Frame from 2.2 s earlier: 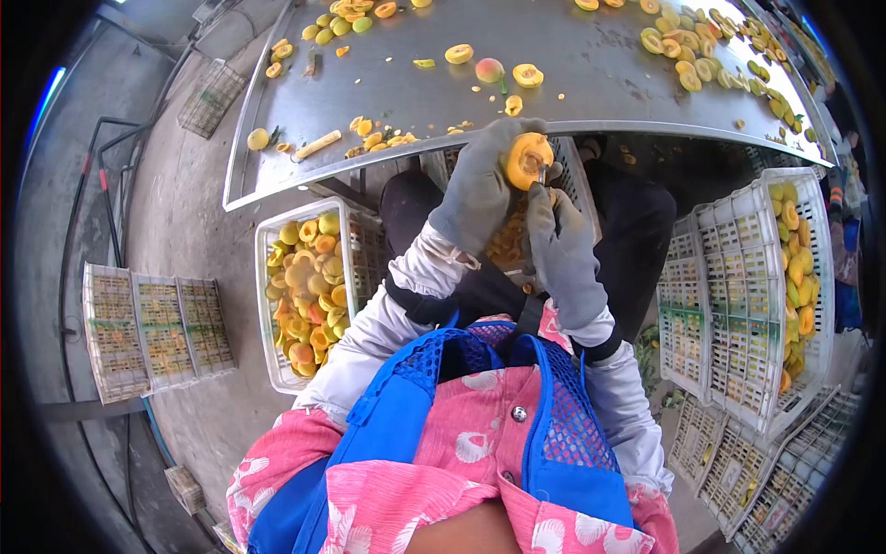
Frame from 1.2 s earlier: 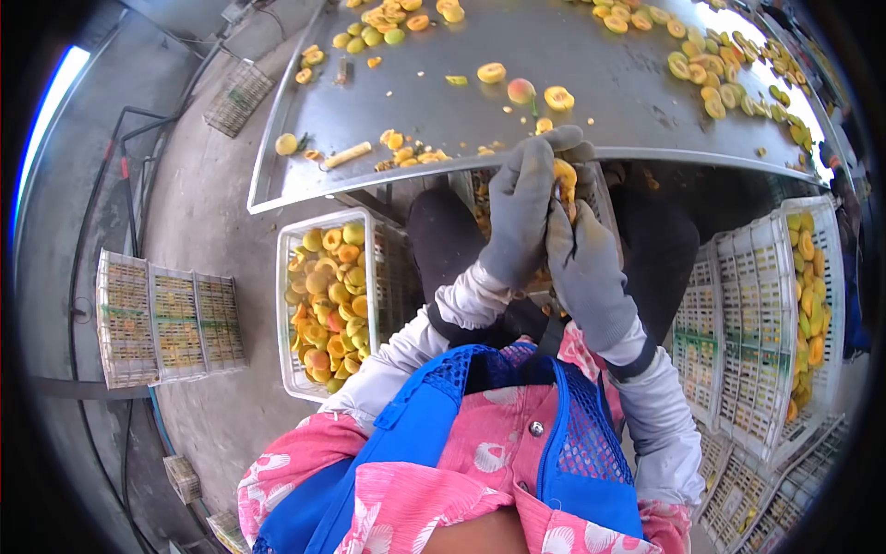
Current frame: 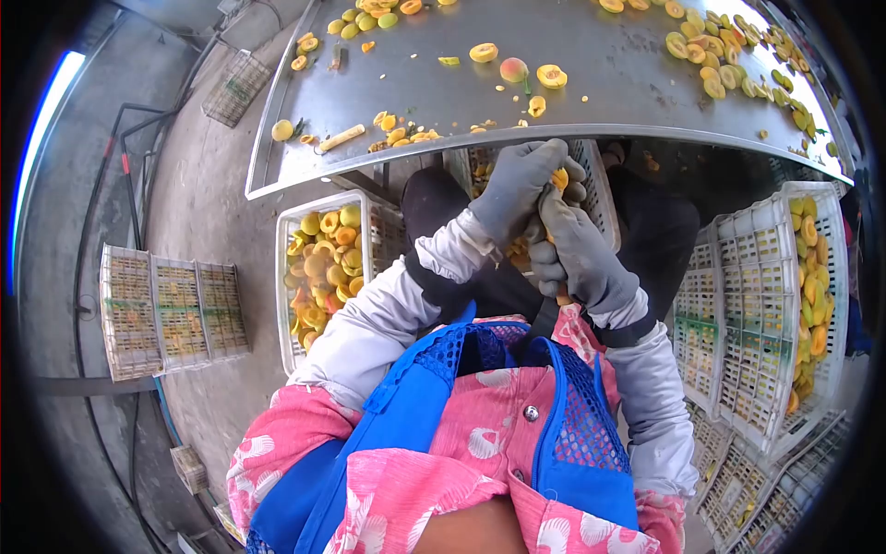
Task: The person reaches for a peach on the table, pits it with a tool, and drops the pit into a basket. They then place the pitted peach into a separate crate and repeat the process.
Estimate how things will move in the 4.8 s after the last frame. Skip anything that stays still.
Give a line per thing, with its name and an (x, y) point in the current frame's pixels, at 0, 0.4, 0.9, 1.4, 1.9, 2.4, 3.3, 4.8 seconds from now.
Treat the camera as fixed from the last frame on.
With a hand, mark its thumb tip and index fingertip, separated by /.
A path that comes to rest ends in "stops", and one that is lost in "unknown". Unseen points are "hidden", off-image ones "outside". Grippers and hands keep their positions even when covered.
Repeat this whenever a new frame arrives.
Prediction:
wooden-handled pitting tool: (552, 238) (555, 241) (550, 239) (543, 223) (537, 238) (583, 206) (569, 176) (568, 220)
orange peach half: (556, 179) (567, 178) (562, 184) (560, 180) (312, 214) hidden hidden hidden
red-green peach half: (514, 69) (514, 69) (514, 69) (514, 69) (514, 69) (521, 64) (557, 142) (578, 152)
left hand: (564, 145)/(576, 171) (572, 146)/(579, 171) (569, 151)/(580, 173) (567, 154)/(580, 175) (331, 201)/(321, 193) (527, 69)/(517, 46) (538, 111)/(572, 124) (591, 113)/(593, 132)
right hand: (548, 185)/(539, 232) (553, 184)/(544, 232) (547, 188)/(537, 229) (551, 182)/(536, 224) (533, 197)/(522, 232) (573, 201)/(567, 220) (555, 175)/(550, 184) (565, 155)/(551, 203)

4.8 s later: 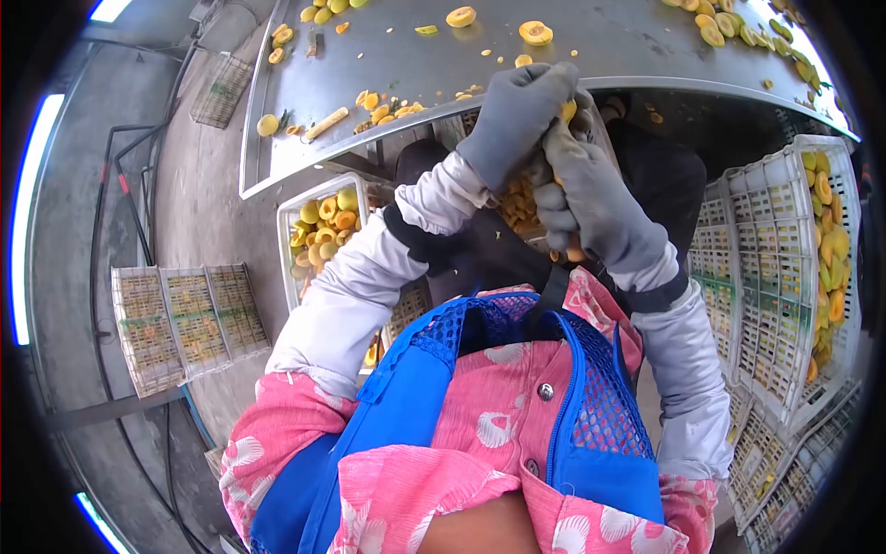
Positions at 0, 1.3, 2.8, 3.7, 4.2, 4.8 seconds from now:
wooden-handled pitting tool: (561, 187) (553, 186) (542, 149) (563, 148) (553, 101) (539, 119)
yellow peach half: (461, 17) (461, 17) (461, 17) (511, 64) (508, 43) (514, 93)
left hand: (575, 66)/(581, 86) (579, 105)/(590, 134) (429, 40)/(426, 34) (519, 63)/(510, 42) (523, 56)/(521, 37) (490, 66)/(532, 71)
right hand: (550, 114)/(540, 169) (556, 131)/(553, 190) (542, 126)/(536, 167) (558, 134)/(552, 171) (542, 95)/(538, 127) (523, 123)/(527, 140)

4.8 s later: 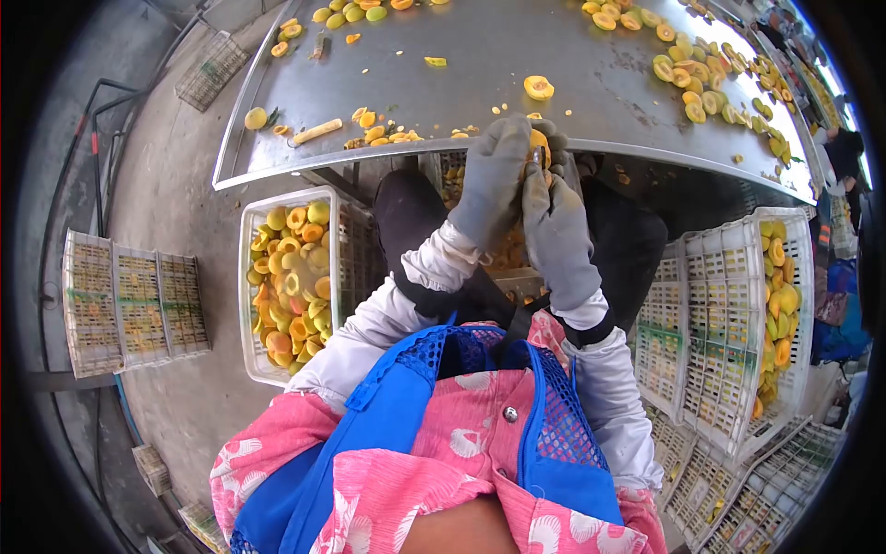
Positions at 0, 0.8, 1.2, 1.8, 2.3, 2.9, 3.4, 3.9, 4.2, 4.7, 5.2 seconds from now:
wooden-handled pitting tool: (543, 173) (542, 234) (498, 231) (544, 222) (566, 165) (527, 210) (519, 251) (518, 228) (529, 225) (518, 197) (642, 134)
yellow peach half: (537, 148) (557, 182) (498, 195) hidden hidden hidden hidden hidden hidden hidden hidden
yellow peach half: (539, 87) (539, 87) (539, 87) (539, 87) (544, 134) (517, 184) (526, 192) (526, 189) (378, 206) hidden hidden
left hand: (517, 118)/(550, 130) (555, 152)/(576, 184) (471, 167)/(505, 180) (511, 87)/(507, 67) (547, 118)/(553, 120) (496, 133)/(537, 163) (527, 149)/(541, 185) (523, 147)/(549, 184) (354, 177)/(377, 182) (297, 241)/(306, 237) (364, 92)/(360, 96)
right hand: (531, 174)/(526, 189) (559, 194)/(538, 248) (512, 200)/(496, 245) (542, 204)/(523, 223) (556, 169)/(548, 178) (514, 214)/(513, 213) (512, 216)/(505, 255) (526, 197)/(515, 241) (529, 199)/(515, 232) (506, 204)/(513, 213) (633, 142)/(641, 142)

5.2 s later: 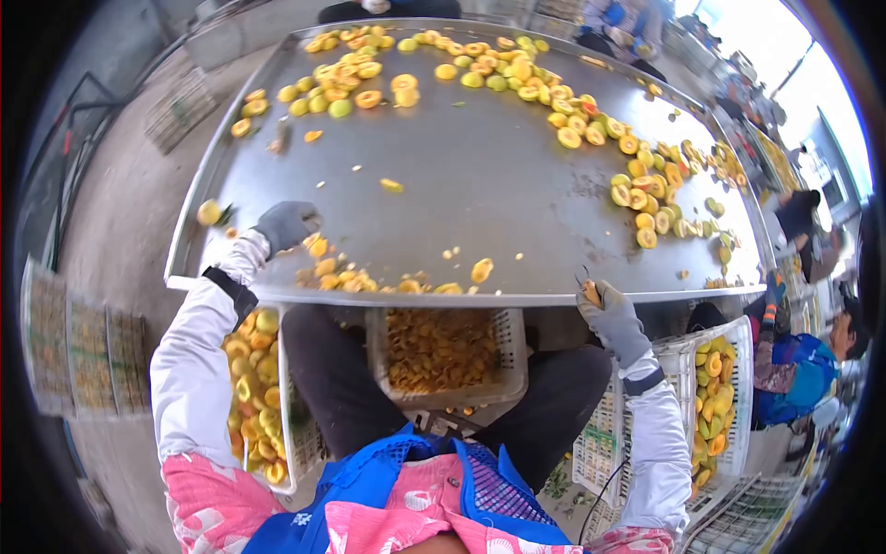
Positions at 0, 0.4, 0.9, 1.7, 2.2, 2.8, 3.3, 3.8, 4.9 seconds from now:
wooden-handled pitting tool: (590, 291) (659, 212) (613, 162) (546, 116) (611, 157) (568, 206) (513, 373) (456, 416) (461, 399)
orange peach half with dark pit: (368, 98) (368, 98) (370, 104) (466, 163) (462, 260) (457, 263) (481, 313) (435, 389) (455, 370)
orange peach half: hidden hidden hidden (480, 158) (466, 261) stops
yellow peach half with pit: hidden hidden hidden (521, 119) (538, 226) stops
golden peach half: hidden hidden hidden (524, 142) (501, 247) stops
golden peach half: hidden hidden hidden (527, 173) (490, 278) stops
yellow-green peach half: hidden hidden hidden (539, 156) (519, 275) stops
green peach half: hidden hidden hidden (551, 172) (548, 279) stops
yellow peach half: hidden hidden hidden (544, 139) (532, 252) stops
orange peach half with pit: hidden hidden hidden (563, 198) (574, 267) stops
yellow peach half: hidden hidden hidden (537, 124) (555, 240) stops
left hand: (318, 224)/(314, 224) (323, 130)/(301, 113) (356, 97)/(342, 84) (517, 130)/(516, 107) (506, 190)/(502, 171) (475, 212)/(480, 216) (472, 317)/(471, 289) (426, 397)/(430, 375) (452, 357)/(457, 359)
right hand: (580, 300)/(587, 297) (650, 210)/(660, 207) (612, 174)/(614, 173) (536, 116)/(541, 113) (601, 159)/(603, 159) (563, 213)/(562, 209) (527, 333)/(507, 324) (444, 428)/(447, 427) (449, 403)/(448, 398)

